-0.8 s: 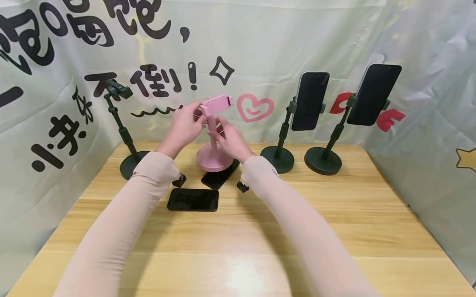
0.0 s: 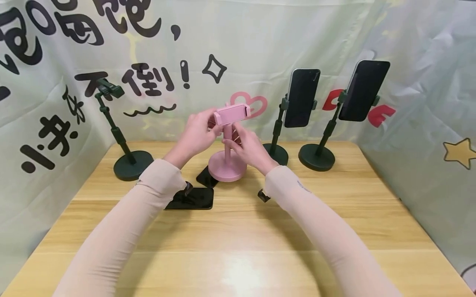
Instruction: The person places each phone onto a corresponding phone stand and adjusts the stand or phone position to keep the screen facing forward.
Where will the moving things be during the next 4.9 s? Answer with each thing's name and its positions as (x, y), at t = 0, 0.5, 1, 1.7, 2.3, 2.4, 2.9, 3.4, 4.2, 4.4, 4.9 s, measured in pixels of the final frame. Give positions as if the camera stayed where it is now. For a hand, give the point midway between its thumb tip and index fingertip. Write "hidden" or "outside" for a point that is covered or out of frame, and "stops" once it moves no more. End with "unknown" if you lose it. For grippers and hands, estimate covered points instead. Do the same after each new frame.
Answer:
pink phone stand: (228, 151) (238, 161) (244, 169) (251, 176) (254, 181) (256, 181) (259, 182) (258, 181) (260, 173) stops
left hand: (226, 122) (238, 131) (245, 139) (253, 146) (245, 150) (243, 151) (232, 154) (218, 158) (208, 164) (207, 168) (204, 172)
right hand: (228, 136) (239, 146) (247, 158) (254, 167) (258, 169) (259, 170) (262, 172) (264, 173) (233, 189) (225, 184) (216, 176)

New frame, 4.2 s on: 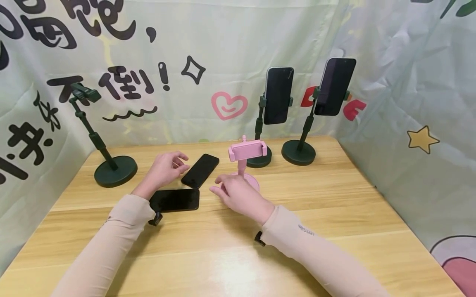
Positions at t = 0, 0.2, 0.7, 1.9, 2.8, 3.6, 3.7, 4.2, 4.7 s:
left hand: (192, 164) (191, 169) (188, 173) (189, 179) (198, 185) (196, 184) stops
right hand: (216, 187) (209, 183) (200, 176) (209, 167) (206, 167) (209, 159) (207, 163) (204, 163) (199, 156)

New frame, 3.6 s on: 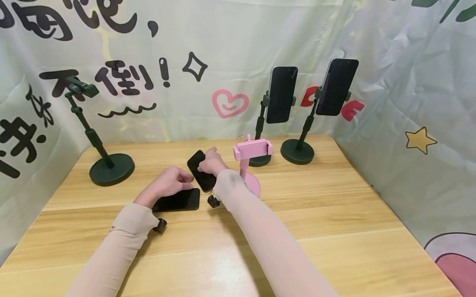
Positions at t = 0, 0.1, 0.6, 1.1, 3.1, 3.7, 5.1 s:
black smartphone: (202, 171) (202, 171) (202, 169) (199, 165) (174, 146) (193, 133) (260, 105)
left hand: (197, 183) (195, 183) (194, 183) (193, 183) (198, 172) (214, 161) (244, 154)
right hand: (209, 158) (207, 161) (205, 162) (200, 155) (174, 129) (193, 123) (263, 95)

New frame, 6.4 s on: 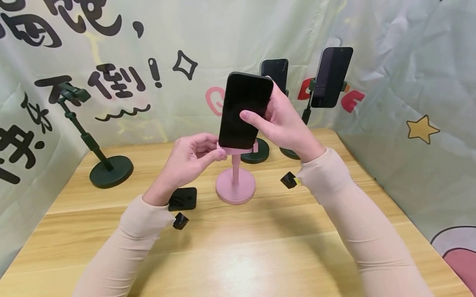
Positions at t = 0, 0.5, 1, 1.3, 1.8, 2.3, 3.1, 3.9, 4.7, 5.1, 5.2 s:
black smartphone: (245, 111) (244, 115) (241, 115) (239, 116) (239, 120) (239, 127) (239, 140) (238, 142) stops
right hand: (247, 101) (244, 105) (243, 99) (241, 100) (241, 103) (241, 111) (243, 127) (241, 129) (253, 128) (262, 124) (260, 129)

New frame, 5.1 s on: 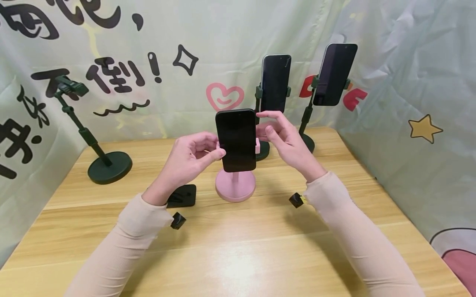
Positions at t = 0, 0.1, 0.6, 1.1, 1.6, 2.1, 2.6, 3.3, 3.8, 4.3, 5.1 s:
pink phone stand: (235, 178) (237, 177) (236, 178) (236, 178) (236, 178) (231, 173) (224, 160) (213, 147) (209, 142) stops
black smartphone: (237, 140) (237, 140) (237, 140) (237, 140) (235, 140) (231, 134) (223, 123) (211, 110) (209, 106) stops
left hand: (228, 151) (227, 151) (226, 151) (221, 157) (218, 165) (215, 171) (212, 176) (208, 177) (206, 175) (204, 174) (188, 165)
right hand: (263, 122) (262, 126) (249, 151) (247, 159) (246, 160) (240, 151) (232, 142) (221, 130) (218, 126) (217, 125) (219, 133)

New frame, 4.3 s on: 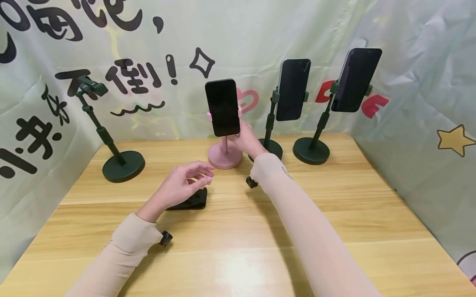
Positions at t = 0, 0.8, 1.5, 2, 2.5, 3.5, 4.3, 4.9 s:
dark green phone stand: (105, 135) (105, 135) (105, 135) (105, 135) (105, 135) (103, 134) (116, 139) (135, 141)
left hand: (216, 177) (201, 168) (172, 162) (139, 154) (102, 135) (98, 117) (112, 124) (132, 125)
right hand: (230, 128) (232, 136) (218, 150) (203, 150) (181, 149) (136, 147) (133, 147) (140, 147)

